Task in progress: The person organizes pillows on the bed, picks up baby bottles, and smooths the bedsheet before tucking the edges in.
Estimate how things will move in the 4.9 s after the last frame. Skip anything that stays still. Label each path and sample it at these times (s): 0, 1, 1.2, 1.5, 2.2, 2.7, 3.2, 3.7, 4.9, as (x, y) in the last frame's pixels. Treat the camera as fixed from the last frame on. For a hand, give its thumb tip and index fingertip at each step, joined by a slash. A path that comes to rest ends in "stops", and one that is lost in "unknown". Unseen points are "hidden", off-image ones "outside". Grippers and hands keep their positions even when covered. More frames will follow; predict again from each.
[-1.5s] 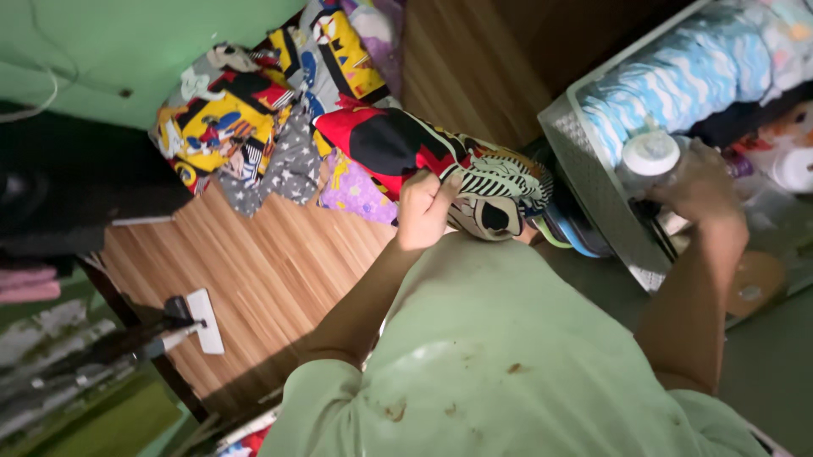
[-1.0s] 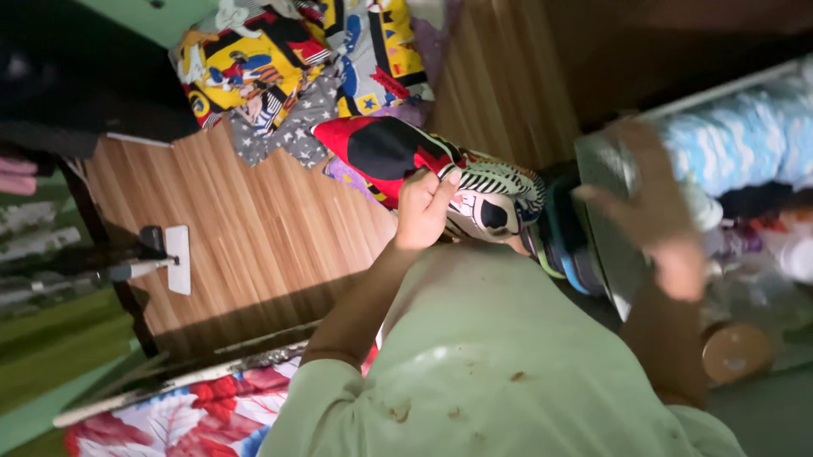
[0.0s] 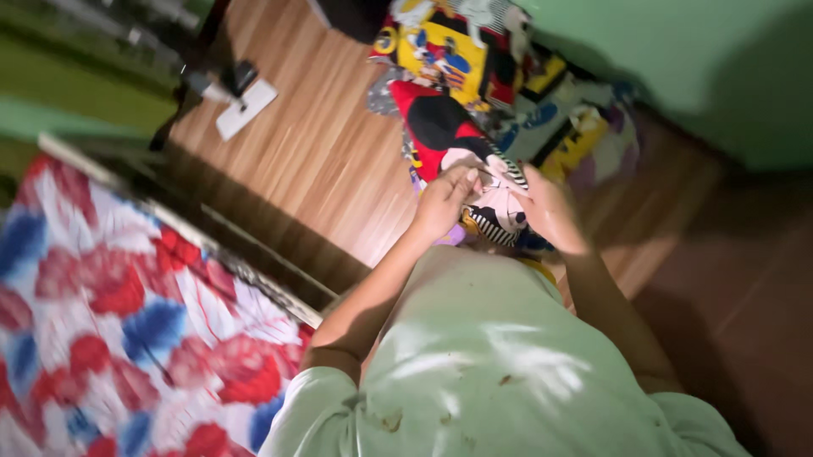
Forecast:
cartoon-print pillowcase: (467, 165) (526, 110) (515, 106) (374, 97) stops
white metal bed frame: (184, 235) (184, 235) (184, 235) (184, 235) (184, 235) (184, 235) (184, 235) (184, 235) (180, 199)
left hand: (473, 175)/(476, 189) (497, 135)/(504, 143) (481, 146)/(487, 153) (430, 198)/(441, 201) (308, 327)/(322, 320) (237, 310)/(248, 300) (137, 243)/(150, 234) (87, 233)/(94, 229) (190, 214)/(192, 209)
right hand: (510, 188)/(518, 175) (538, 70)/(532, 55) (499, 92)/(490, 79) (449, 146)/(436, 141) (327, 233)/(321, 234) (257, 229)/(253, 232) (154, 196)/(157, 201) (85, 185)/(87, 190) (131, 179)/(141, 182)

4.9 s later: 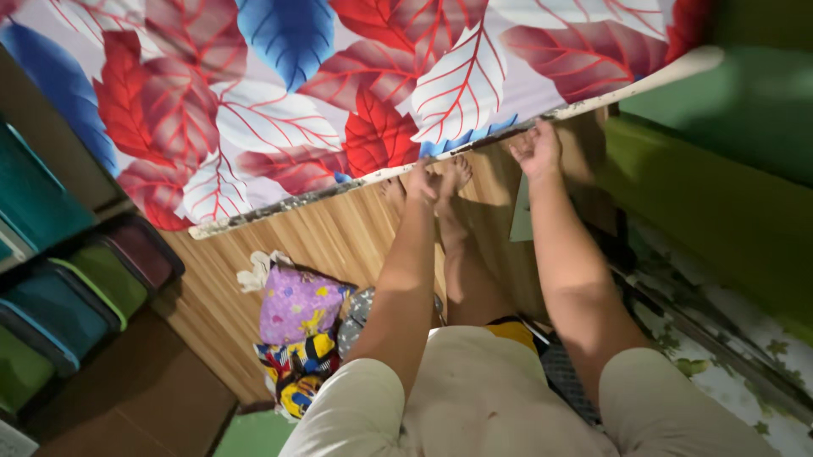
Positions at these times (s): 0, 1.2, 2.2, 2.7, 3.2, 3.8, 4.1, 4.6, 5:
white metal bed frame: (464, 149) (464, 156) (438, 162) (420, 161) (432, 160) (439, 153) stops
left hand: (433, 152)/(439, 154) (417, 154)/(416, 151) (414, 156)/(408, 155) (423, 144)/(425, 148) (504, 94)/(485, 106) (625, 21)/(567, 29) (668, 21)/(592, 27) outside outside
right hand: (539, 118)/(529, 119) (538, 108)/(518, 112) (536, 107)/(514, 116) (525, 106)/(511, 122) (577, 73)/(585, 85) outside outside outside outside

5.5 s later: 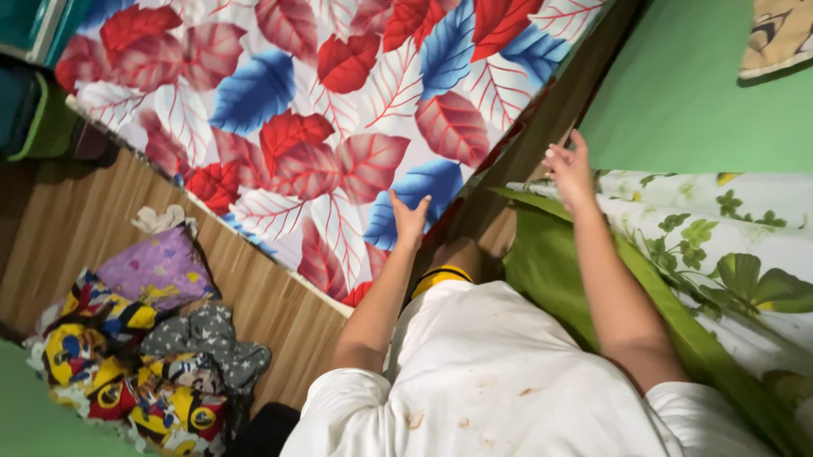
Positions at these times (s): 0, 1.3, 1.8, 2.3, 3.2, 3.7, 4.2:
left hand: (430, 197)/(390, 189) (495, 49)/(466, 63) (516, 20)/(467, 28) outside (510, 6)/(462, 13) (508, 13)/(460, 17) (506, 14)/(459, 15)
right hand: (550, 153)/(573, 133) outside outside outside outside outside outside

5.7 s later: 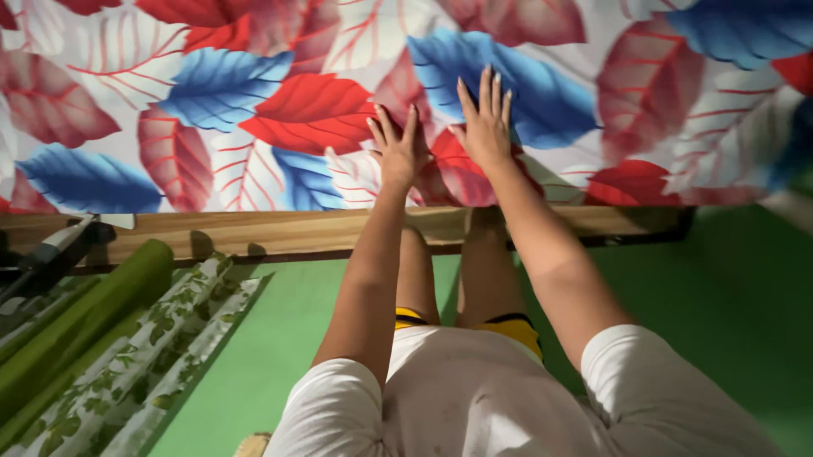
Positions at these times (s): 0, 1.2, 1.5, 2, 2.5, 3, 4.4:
red and blue leaf-print bedsheet: (406, 108) (484, 117) (488, 123) (495, 126) (517, 127) (539, 126) (584, 164)
left hand: (432, 161)/(414, 107) (595, 200)/(584, 211) (586, 190)/(585, 201) (591, 203)/(591, 215) (606, 214)/(609, 231) (603, 216)/(606, 232) (579, 224)/(573, 226)
right hand: (452, 130)/(464, 78) (737, 190)/(704, 169) (728, 190)/(694, 167) (731, 188)/(700, 160) (713, 169)/(683, 152) (709, 170)/(684, 157) outside

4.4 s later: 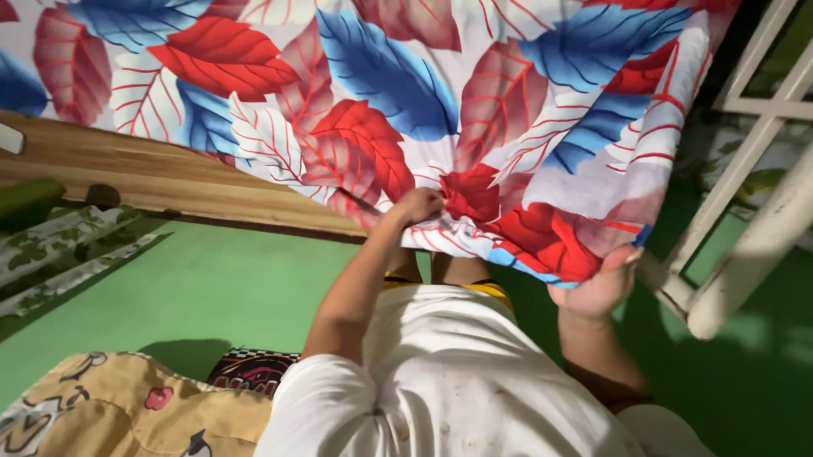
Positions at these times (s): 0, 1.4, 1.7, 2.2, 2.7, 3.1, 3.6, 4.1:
red and blue leaf-print bedsheet: (419, 121) (241, 87) (180, 60) outside outside outside outside outside
left hand: (442, 203)/(440, 205) (312, 209)/(315, 200) (146, 139)/(121, 133) (123, 131)/(140, 122) (35, 125)/(49, 123) outside outside outside
right hand: (630, 253)/(608, 190) (239, 156)/(252, 160) (178, 184)/(186, 174) (53, 190)/(73, 194) (10, 70)/(26, 76) outside outside outside

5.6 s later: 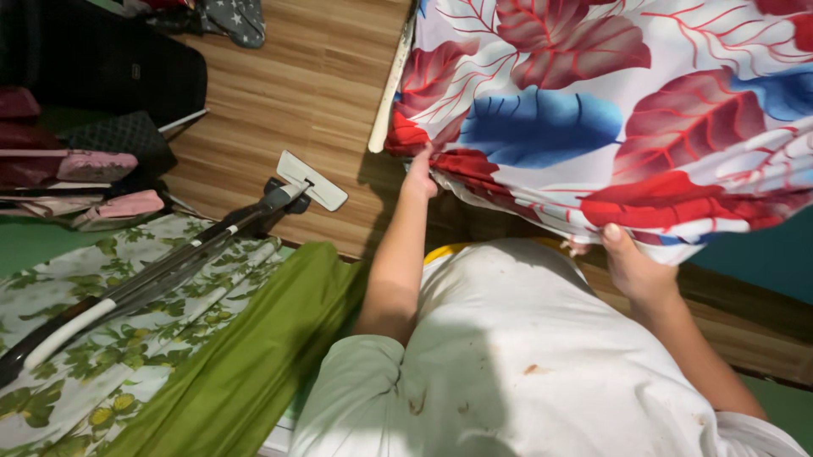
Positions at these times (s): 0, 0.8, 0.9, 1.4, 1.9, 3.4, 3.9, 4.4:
red and blue leaf-print bedsheet: (610, 121) (617, 48) (613, 39) outside outside outside outside outside
left hand: (421, 141)/(442, 144) (402, 142)/(392, 128) (408, 128)/(399, 112) (541, 80)/(530, 48) (426, 120)/(431, 88) outside outside outside
right hand: (607, 227)/(589, 210) (603, 104)/(587, 112) (580, 97)/(570, 109) (500, 67)/(505, 48) outside outside outside outside

